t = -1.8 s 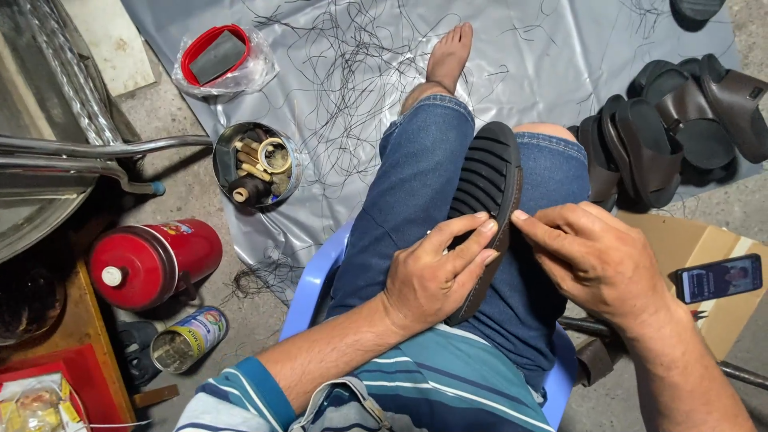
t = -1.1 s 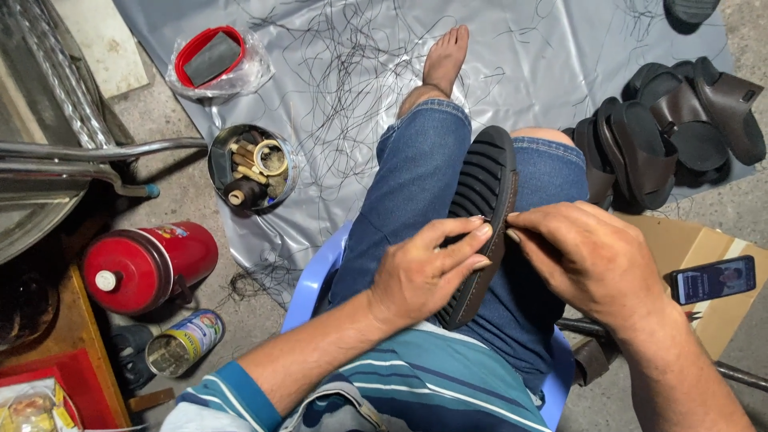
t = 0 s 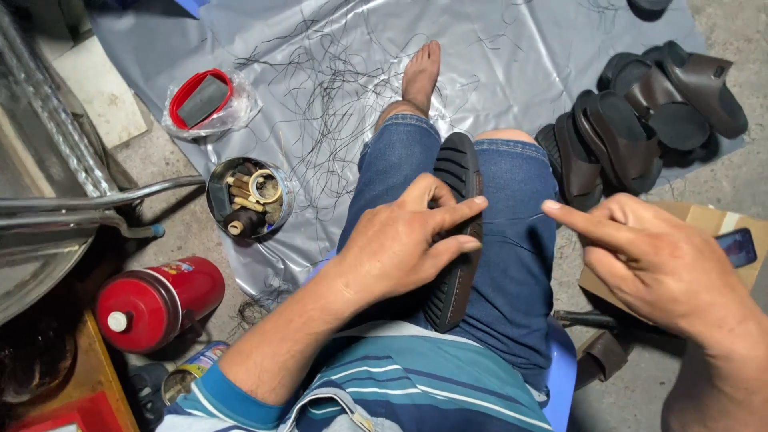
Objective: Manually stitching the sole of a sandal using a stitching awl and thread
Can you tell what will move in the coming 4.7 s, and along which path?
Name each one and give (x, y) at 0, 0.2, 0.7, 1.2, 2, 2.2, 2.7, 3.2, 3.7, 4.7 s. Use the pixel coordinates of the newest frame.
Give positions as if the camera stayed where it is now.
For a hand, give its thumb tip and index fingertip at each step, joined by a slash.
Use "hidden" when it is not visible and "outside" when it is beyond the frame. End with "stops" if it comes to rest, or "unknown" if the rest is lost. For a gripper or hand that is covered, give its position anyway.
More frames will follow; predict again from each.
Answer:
stitching awl: (552, 217) (533, 217) (526, 220) (519, 224) (515, 227) (524, 224) hidden hidden hidden hidden
left hand: (475, 247)/(483, 201) (488, 236)/(497, 220) (467, 257)/(477, 251) (438, 241)/(451, 214) (432, 250)/(453, 212) (347, 176)/(340, 186) (338, 165)/(307, 127) (469, 255)/(463, 221) (461, 250)/(460, 225) (444, 227)/(476, 198)
right hand: (594, 250)/(546, 204) (585, 253)/(533, 211) (493, 245)/(491, 236) (516, 238)/(513, 209) (504, 241)/(496, 215) (540, 237)/(505, 208) (529, 229)/(484, 211) (523, 232)/(481, 208) (499, 223)/(476, 206) (489, 229)/(479, 204)

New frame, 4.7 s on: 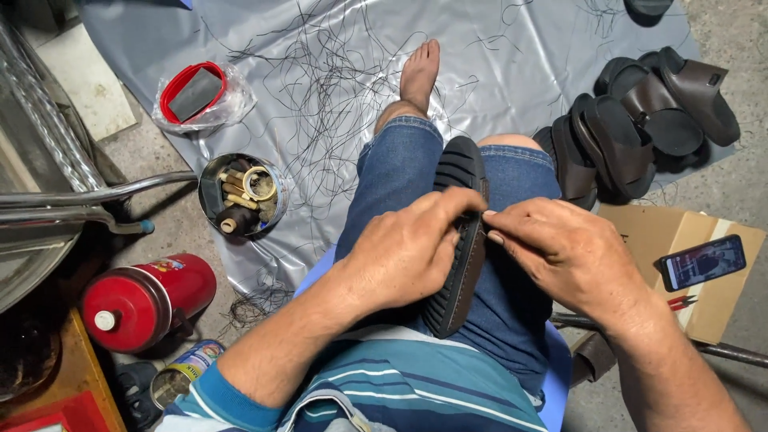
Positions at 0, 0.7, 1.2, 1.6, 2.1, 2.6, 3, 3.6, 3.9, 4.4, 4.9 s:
brown sandal with black ribbed sole: (461, 235) (469, 244) (471, 239) (466, 242) (474, 242) (460, 241) (448, 232) (444, 241) (443, 235) (444, 227) (445, 223)
stitching awl: hidden (562, 238) (525, 252) (527, 239) (529, 222) (517, 244) (490, 266) (571, 241) (474, 241) hidden hidden
black stitching thread: hidden (523, 218) (514, 243) (506, 263) hidden hidden hidden hidden hidden hidden hidden
left hand: (447, 237)/(480, 209) (493, 232)/(501, 222) (471, 264)/(481, 258) (444, 247)/(459, 216) (468, 293)/(481, 218) (469, 278)/(462, 197) (443, 279)/(436, 229) (276, 218)/(264, 205) (439, 279)/(431, 238) (441, 255)/(435, 237) (447, 260)/(449, 246)
right hand: (492, 240)/(483, 215) (547, 271)/(547, 178) (496, 256)/(496, 255) (558, 234)/(571, 194) (510, 215)/(503, 211) (490, 235)/(491, 217) (458, 252)/(461, 238) (567, 280)/(569, 231) (507, 269)/(471, 236) (502, 257)/(461, 229) (493, 251)/(469, 237)

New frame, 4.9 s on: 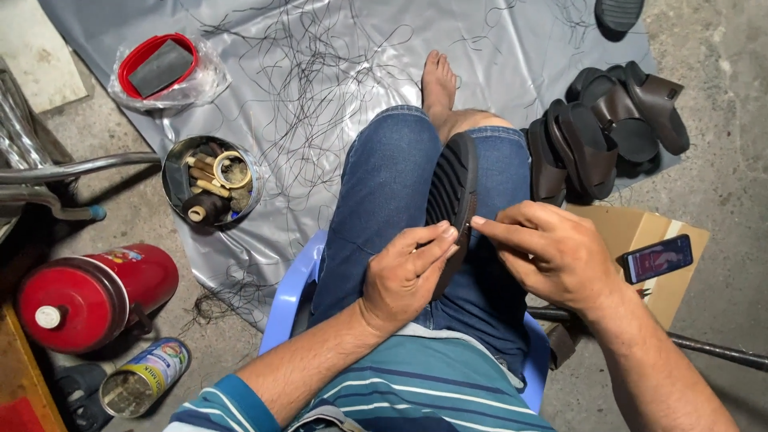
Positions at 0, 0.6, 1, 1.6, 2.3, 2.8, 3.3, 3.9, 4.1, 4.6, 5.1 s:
brown sandal with black ribbed sole: (452, 210) (458, 215) (463, 218) (469, 215) (465, 210) (466, 217) (461, 222) (465, 215) (465, 215) (463, 222) (459, 222)
stitching awl: hidden (479, 222) (483, 226) (511, 233) (546, 242) (523, 243) (517, 242) (511, 241) (517, 236) (523, 238) hidden
left hand: (453, 247)/(458, 232) (420, 254)/(426, 251) (446, 233)/(454, 201) (486, 257)/(494, 205) (479, 234)/(485, 222) (469, 231)/(474, 217) (454, 261)/(461, 254) (459, 318)/(476, 332) (461, 310)/(492, 278) (444, 236)/(463, 214) (430, 231)/(427, 205)
right hand: (497, 239)/(476, 224) (494, 245)/(486, 224) (491, 247)/(485, 223) (573, 262)/(536, 216) (510, 264)/(509, 195) (490, 238)/(483, 235) (526, 252)/(521, 250) (496, 230)/(490, 225) (493, 221)/(491, 221) (493, 228)/(488, 223) (518, 246)/(481, 216)

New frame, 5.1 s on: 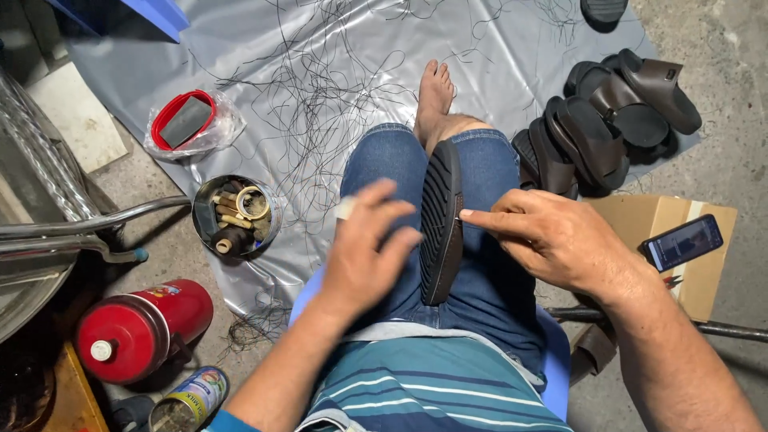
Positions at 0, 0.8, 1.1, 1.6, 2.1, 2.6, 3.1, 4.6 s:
stitching awl: hidden hidden hidden (462, 217) (477, 222) (493, 226) (510, 231) (511, 223)
black stitching thread: hidden hidden hidden hidden hidden hidden (484, 218) (503, 205)
left hand: (415, 233)/(411, 209) (446, 244)/(442, 225) (445, 247)/(445, 228) (391, 248)/(398, 244) (436, 238)/(447, 211) (476, 248)/(475, 197) (440, 221)/(448, 212) (422, 240)/(445, 212)
right hand: (504, 239)/(462, 214) (501, 240)/(463, 213) (490, 228)/(462, 215) (483, 233)/(470, 217) (473, 235)/(463, 215) (561, 238)/(510, 200) (470, 229)/(462, 231) (488, 218)/(476, 213)

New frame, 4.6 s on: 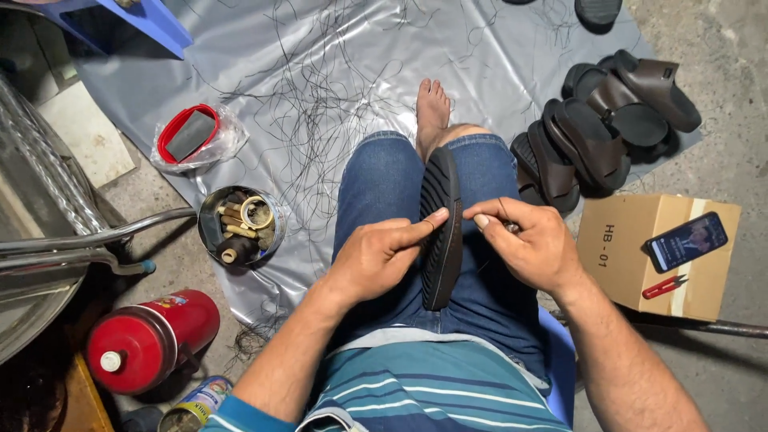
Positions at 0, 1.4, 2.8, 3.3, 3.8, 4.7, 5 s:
stitching awl: (506, 226) hidden hidden (532, 216) (478, 225) (547, 158) (495, 211)
black stitching thread: (498, 208) hidden hidden (482, 209) hidden hidden hidden
left hand: (419, 244)/(441, 216) (450, 250)/(445, 226) (420, 237)/(465, 196) (465, 218)/(469, 209) (448, 250)/(455, 243) (437, 256)/(433, 210) (447, 249)/(434, 200)
right hand: (483, 221)/(471, 216) (491, 241)/(461, 212) (541, 234)/(497, 203) (501, 238)/(492, 169) (469, 233)/(475, 227) (508, 156)/(502, 143) (474, 216)/(467, 202)

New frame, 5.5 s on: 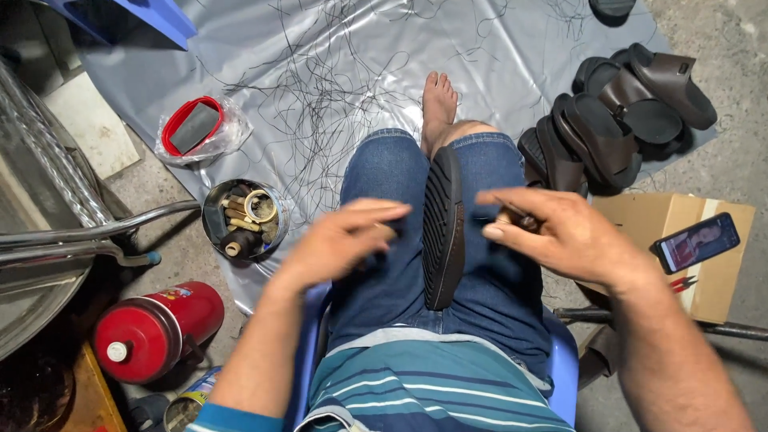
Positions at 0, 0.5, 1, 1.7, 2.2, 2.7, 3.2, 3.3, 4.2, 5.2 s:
brown sandal with black ribbed sole: (443, 228) (444, 225) (442, 223) (440, 211) (440, 223) (444, 224) (448, 223) (450, 225) (441, 227) (441, 227)
stitching awl: (518, 217) hidden hidden hidden (464, 215) hidden hidden hidden (542, 220) hidden
black stitching thread: hidden hidden hidden hidden (426, 228) (451, 216) (480, 202) (481, 202) (486, 202) (468, 205)
left hand: (390, 233)/(407, 212) (453, 243)/(441, 209) (450, 241)/(440, 215) (449, 241)/(444, 222) (392, 244)/(395, 240) (435, 227)/(438, 196) (468, 236)/(467, 183) (477, 228)/(477, 194) (421, 238)/(426, 232) (310, 191)/(307, 175)
right hand: (491, 236)/(475, 202) (508, 221)/(466, 206) (508, 221)/(461, 206) (484, 222)/(463, 208) (483, 224)/(468, 205) (472, 226)/(461, 202) (553, 221)/(505, 186) (548, 219)/(501, 187) (518, 185)/(507, 193) (554, 187)/(519, 159)

